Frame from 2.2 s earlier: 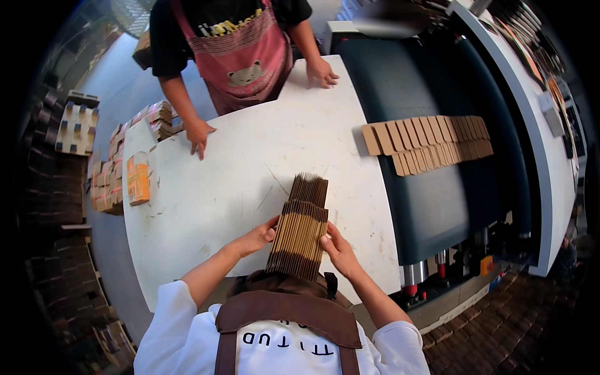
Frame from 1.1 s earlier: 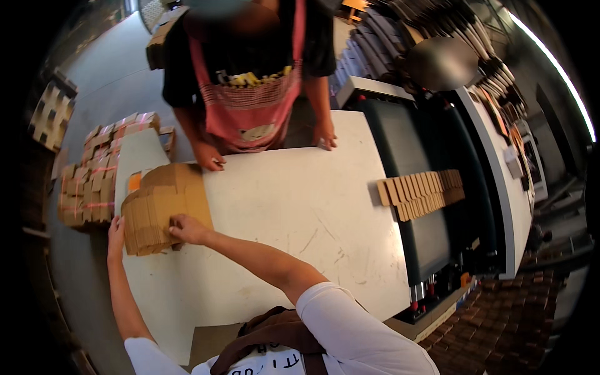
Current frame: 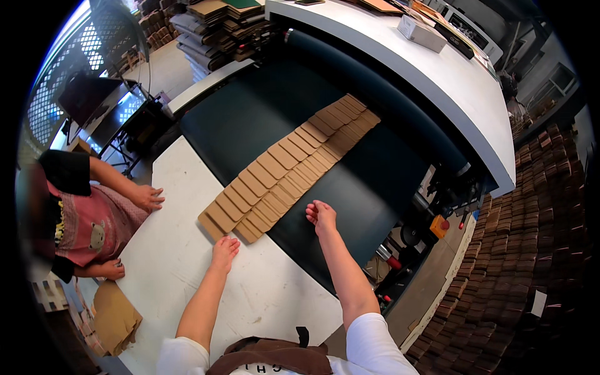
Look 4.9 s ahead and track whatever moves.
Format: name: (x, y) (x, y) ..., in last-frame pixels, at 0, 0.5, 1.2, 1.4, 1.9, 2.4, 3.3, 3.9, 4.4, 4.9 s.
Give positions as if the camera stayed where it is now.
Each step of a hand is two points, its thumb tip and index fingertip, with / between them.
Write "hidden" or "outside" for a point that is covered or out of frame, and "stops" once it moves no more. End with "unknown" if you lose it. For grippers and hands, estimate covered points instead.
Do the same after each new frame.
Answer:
single brown cardboard box blank: hidden hidden hidden hidden hidden hidden (281, 237) (217, 284) (241, 323) (242, 337)
stack of brown cardboard box blanks: (286, 171) (291, 165) (301, 159) (304, 158) (301, 162) (299, 163) (287, 173) stops
left hand: (228, 237)/(231, 237) (236, 225)/(237, 220) (259, 209)/(257, 203) (267, 204)/(265, 198) (265, 211)/(264, 204) (265, 214)/(263, 206) (231, 249)/(250, 251) (201, 297)/(204, 287) (189, 312)/(182, 299) (225, 324)/(219, 320)
right hand: (317, 201)/(315, 201) (354, 152)/(352, 153) (360, 138)/(359, 138) (357, 138)/(357, 140) (356, 145)/(355, 145) (364, 139)/(364, 139) (315, 270)/(315, 265) (290, 305)/(273, 304) (285, 308)/(287, 309) (255, 275)/(259, 278)

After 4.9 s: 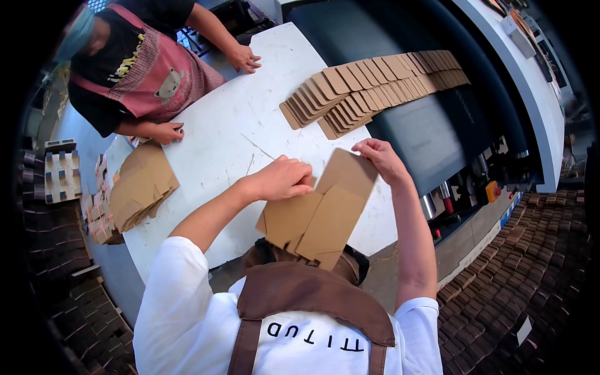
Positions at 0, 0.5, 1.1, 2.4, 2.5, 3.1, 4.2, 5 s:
single brown cardboard box blank: (317, 212) (298, 189) (288, 191) (268, 202) (268, 202) (264, 204) (312, 177) (310, 180)
left hand: (306, 191)/(300, 185) (286, 197)/(287, 190) (277, 187)/(272, 187) (281, 177)/(279, 177) (283, 179)/(280, 179) (287, 195)/(288, 197) (304, 180)/(303, 172) (307, 175)/(307, 171)
right hand: (357, 145)/(357, 152) (326, 191)/(333, 185) (315, 182)/(315, 182) (294, 200)/(298, 197) (294, 201)/(299, 198) (295, 206)/(300, 208) (353, 200)/(357, 202) (321, 168)/(325, 162)

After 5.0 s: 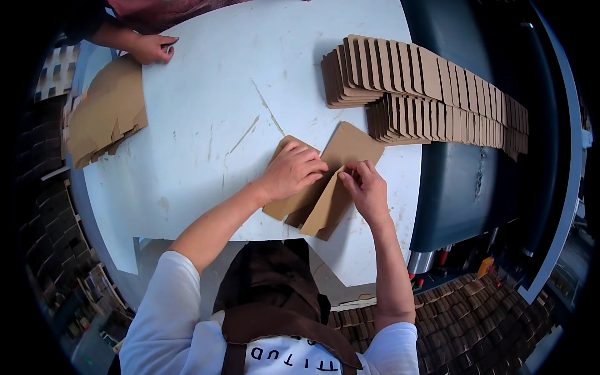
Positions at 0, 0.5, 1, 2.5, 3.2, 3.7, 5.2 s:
right hand: (342, 176)/(350, 169) (343, 177)/(349, 170) (328, 197)/(345, 171) (314, 199)/(338, 177) (336, 196)/(347, 175) (343, 169)/(346, 163) (342, 166)/(345, 166)

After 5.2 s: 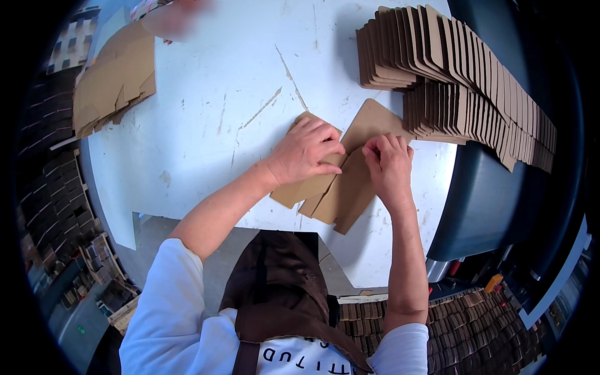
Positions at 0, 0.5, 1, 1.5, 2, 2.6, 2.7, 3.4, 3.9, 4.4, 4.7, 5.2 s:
single brown cardboard box blank: (337, 169) (339, 167) (335, 163) (337, 146) (295, 141) (270, 138) stops
stack of brown cardboard box blanks: (448, 83) (448, 83) (448, 83) (448, 83) (448, 83) (430, 87) (424, 89) (393, 89) (442, 71) (467, 111) (372, 169) (389, 175)
stack of brown cardboard box blanks: hidden hidden hidden hidden hidden hidden hidden (539, 132) (526, 130) stops
left hand: (339, 172)/(338, 154) (338, 168)/(340, 150) (310, 206)/(327, 189) (309, 193)/(314, 182) (258, 148)/(252, 126) (385, 102)/(373, 97) (381, 99)/(371, 98) (394, 89)/(383, 88) (518, 129)/(496, 85) (545, 195)/(527, 98) (392, 231)/(379, 155) (358, 257)/(367, 176)
right hand: (368, 150)/(371, 151) (352, 180)/(356, 159) (353, 183)/(353, 157) (342, 173)/(342, 150) (352, 163)/(357, 155) (499, 148)/(493, 147) (501, 145)/(496, 147) (539, 157)/(535, 155) (529, 127)/(527, 113) (553, 162)/(539, 142) (456, 210)/(436, 189) (419, 242)/(421, 202)

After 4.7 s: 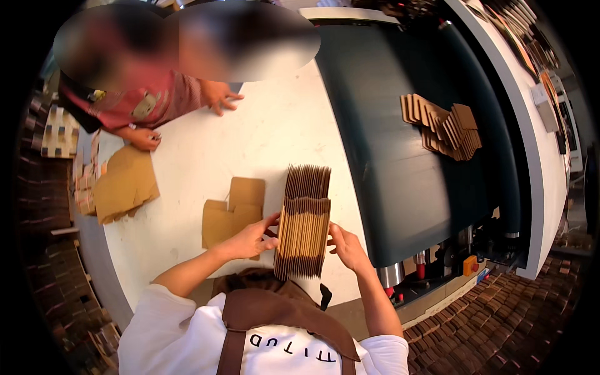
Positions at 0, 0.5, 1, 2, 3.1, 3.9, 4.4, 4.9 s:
stack of brown cardboard box blanks: (304, 222) (313, 222) (288, 226) (244, 219) (260, 239) (245, 226) (254, 231) (263, 235)
left hand: (280, 244)/(280, 212) (282, 268)/(278, 224) (256, 285)/(246, 236) (194, 233)/(193, 225) (211, 257)/(195, 230) (194, 217)/(200, 218) (211, 234)/(216, 229) (221, 238)/(215, 230)
right hand: (334, 224)/(330, 218) (313, 250)/(321, 229) (306, 264)/(304, 247) (213, 254)/(210, 238) (170, 138)/(163, 143) (218, 213)/(224, 204) (264, 236)/(269, 221) (294, 243)/(294, 230)

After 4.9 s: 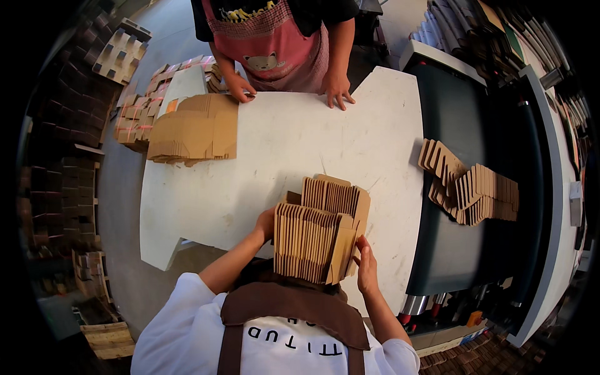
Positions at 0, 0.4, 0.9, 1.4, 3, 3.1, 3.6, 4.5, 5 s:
stack of brown cardboard box blanks: (319, 230) (348, 234) (345, 231) (207, 127) hidden hidden hidden hidden hidden
stack of brown cardboard box blanks: (469, 185) (469, 185) (469, 185) (469, 185) (473, 188) (483, 192) (488, 201) (498, 198) (436, 214)
left hand: (289, 220)/(284, 210) (324, 241)/(319, 232) (336, 240)/(335, 211) (205, 123)/(209, 123) (432, 188)/(429, 182) (453, 189)/(450, 184) (478, 204)/(477, 202) (488, 224)/(502, 191) (439, 209)/(424, 193)
right hand: (368, 247)/(363, 236) (376, 247)/(372, 237) (366, 245)/(366, 230) (232, 126)/(249, 122) (469, 219)/(466, 215) (496, 207)/(499, 203) (509, 208)/(512, 212) (505, 216)/(500, 206) (468, 227)/(442, 239)

